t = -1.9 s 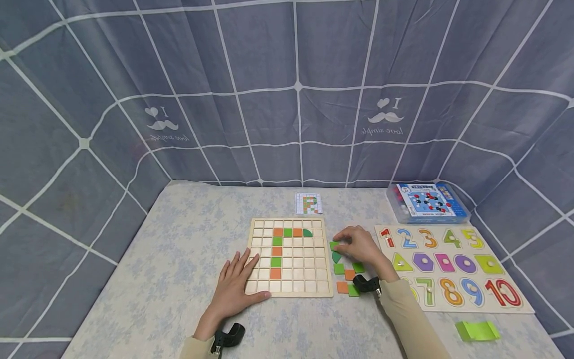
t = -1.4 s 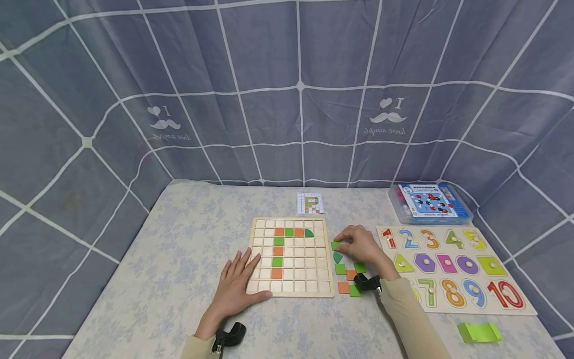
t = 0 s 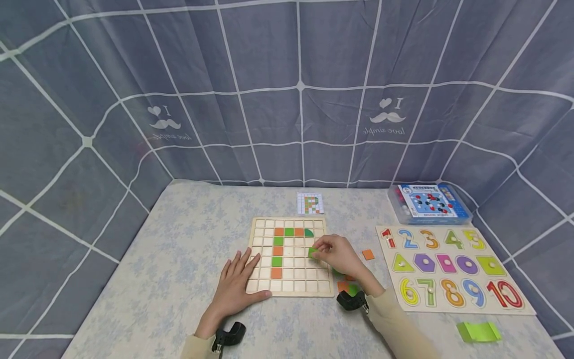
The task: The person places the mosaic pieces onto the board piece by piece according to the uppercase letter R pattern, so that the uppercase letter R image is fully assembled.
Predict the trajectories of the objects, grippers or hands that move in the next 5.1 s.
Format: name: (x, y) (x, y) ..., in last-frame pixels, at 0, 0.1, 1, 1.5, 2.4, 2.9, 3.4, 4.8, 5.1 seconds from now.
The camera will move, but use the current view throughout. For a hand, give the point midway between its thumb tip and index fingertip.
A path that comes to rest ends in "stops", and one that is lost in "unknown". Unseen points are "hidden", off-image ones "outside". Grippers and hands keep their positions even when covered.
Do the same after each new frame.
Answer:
light green square tile: (312, 252) (306, 256) (275, 281) stops
right hand: (309, 254) (303, 258) (273, 282) (272, 285) (275, 285) (274, 285) (288, 273) (337, 263) (338, 265)

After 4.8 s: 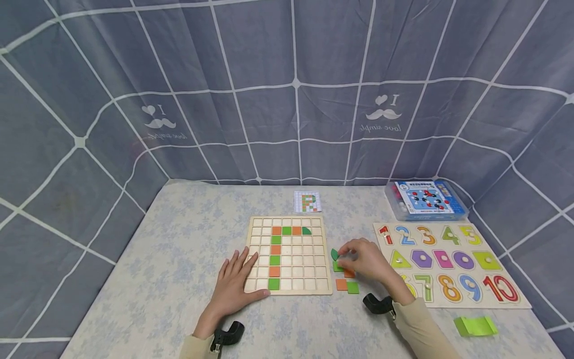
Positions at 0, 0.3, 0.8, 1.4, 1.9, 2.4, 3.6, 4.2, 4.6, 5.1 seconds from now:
light green square tile: (337, 266) (337, 266) (337, 266) (337, 266) (334, 268) (329, 254) (306, 240) stops
right hand: (335, 261) (336, 263) (334, 266) (335, 268) (333, 268) (324, 254) (303, 238) stops

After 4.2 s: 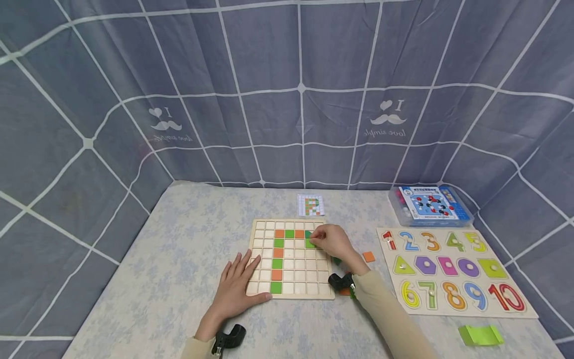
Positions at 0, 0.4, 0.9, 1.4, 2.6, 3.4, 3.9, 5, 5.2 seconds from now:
dark green quarter-circle tile: (336, 260) (336, 260) (336, 260) (336, 260) (337, 258) (339, 259) (340, 260) (336, 254) (330, 250)
right hand: (307, 241) (308, 242) (309, 244) (323, 240) (332, 257) (336, 261) (337, 263) (332, 257) (327, 254)

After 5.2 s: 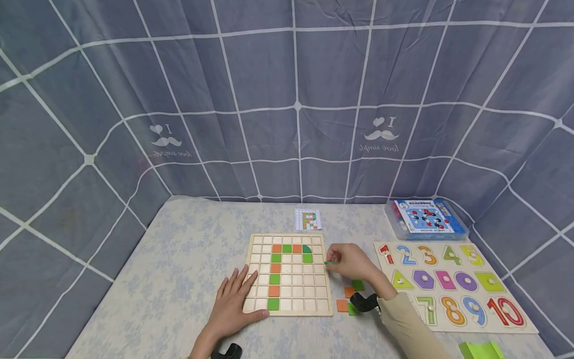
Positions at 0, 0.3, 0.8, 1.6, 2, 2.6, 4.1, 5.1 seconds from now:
dark green quarter-circle tile: (327, 262) (319, 260) (312, 256) (307, 268) stops
right hand: (325, 267) (317, 263) (308, 257) (306, 267) (306, 267) (305, 267) (318, 263) (349, 271)

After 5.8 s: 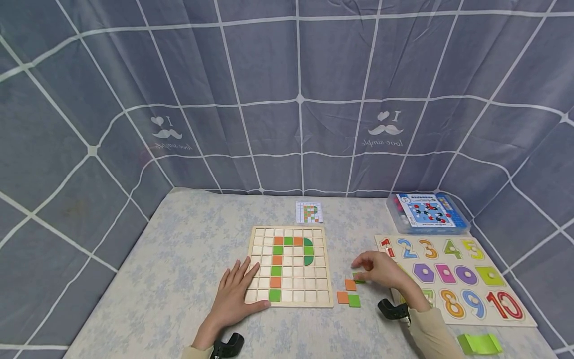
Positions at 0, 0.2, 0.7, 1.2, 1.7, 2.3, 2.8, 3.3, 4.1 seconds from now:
light green square tile: (358, 276) (358, 275) (357, 276) (358, 276) (359, 276) (354, 271) (337, 261) (311, 257) (288, 259)
right hand: (351, 274) (351, 276) (352, 280) (353, 280) (354, 280) (350, 271) (333, 261) (306, 258) (285, 257)

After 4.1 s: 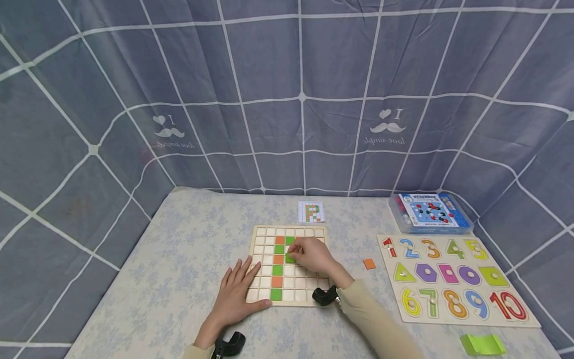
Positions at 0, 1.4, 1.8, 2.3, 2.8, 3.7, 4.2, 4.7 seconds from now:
right hand: (286, 256) (286, 258) (287, 258) (293, 253) (317, 245) (353, 245) (360, 253) (362, 258)

